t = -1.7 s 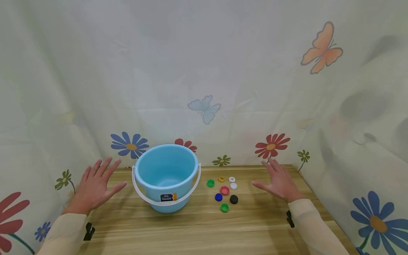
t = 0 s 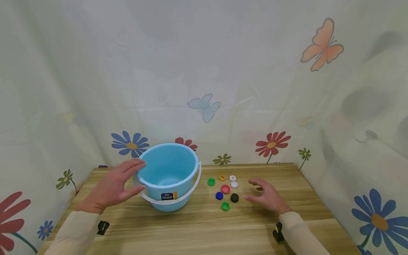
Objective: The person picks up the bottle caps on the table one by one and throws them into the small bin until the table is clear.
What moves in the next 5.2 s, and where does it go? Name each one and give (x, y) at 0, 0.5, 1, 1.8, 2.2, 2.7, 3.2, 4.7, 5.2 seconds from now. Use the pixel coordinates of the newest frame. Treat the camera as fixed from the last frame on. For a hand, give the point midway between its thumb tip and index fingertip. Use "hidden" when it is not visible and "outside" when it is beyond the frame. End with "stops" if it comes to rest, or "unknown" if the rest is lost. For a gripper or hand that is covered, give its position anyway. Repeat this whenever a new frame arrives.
left hand: (143, 176) (149, 181) (151, 183) (154, 187) stops
right hand: (241, 186) (237, 189) (235, 190) (231, 193) stops

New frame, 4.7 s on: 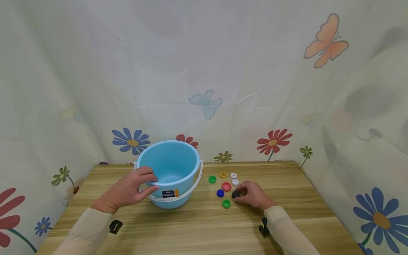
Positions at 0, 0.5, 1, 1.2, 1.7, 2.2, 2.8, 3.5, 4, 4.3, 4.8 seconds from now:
black bottle cap: (236, 194) (237, 194) (237, 192) (237, 191) (237, 188) (236, 185) (235, 183) (233, 179) (232, 177) (231, 175) (229, 173)
right hand: (230, 193) (231, 193) (231, 191) (231, 191) (230, 187) (230, 184) (229, 181) (227, 178) (226, 176) (225, 174) (223, 172)

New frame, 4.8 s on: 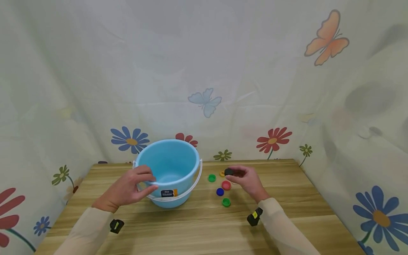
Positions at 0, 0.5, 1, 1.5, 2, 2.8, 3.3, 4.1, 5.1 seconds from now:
black bottle cap: (228, 172) (224, 168) (221, 164) (216, 163) (211, 160) (201, 155) (195, 154) (189, 152) (188, 149)
right hand: (222, 171) (219, 167) (215, 164) (211, 162) (206, 159) (196, 156) (191, 155) (185, 152) (184, 149)

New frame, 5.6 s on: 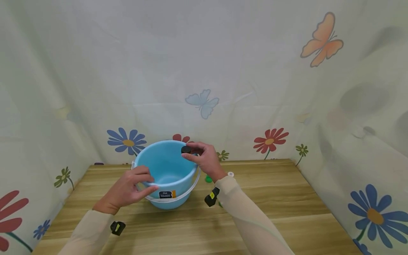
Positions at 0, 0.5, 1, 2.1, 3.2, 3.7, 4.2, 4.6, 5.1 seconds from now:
black bottle cap: (186, 149) (185, 148) (186, 148) (185, 147) (184, 146) (179, 176) stops
right hand: (182, 149) (181, 149) (182, 148) (182, 148) (182, 148) (185, 147) (197, 153) (203, 159) (209, 167)

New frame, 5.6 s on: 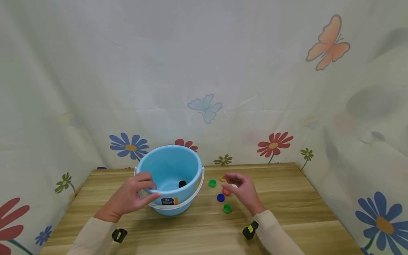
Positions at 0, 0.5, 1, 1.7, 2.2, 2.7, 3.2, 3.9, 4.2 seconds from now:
right hand: (220, 179) (223, 185) (224, 191) (224, 197) (223, 201) (222, 204) stops

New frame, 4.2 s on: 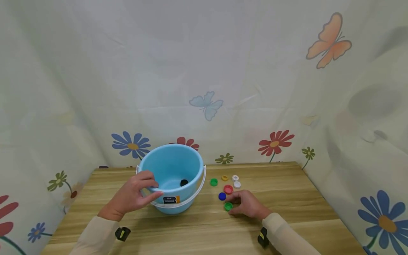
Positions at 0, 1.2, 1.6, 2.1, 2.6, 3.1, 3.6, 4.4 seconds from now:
green bottle cap: (228, 206) (222, 194) (223, 188) (220, 184) (219, 177) (214, 168) (209, 163) (200, 157)
right hand: (222, 205) (218, 192) (217, 187) (216, 183) (214, 176) (209, 168) (205, 162) (196, 157)

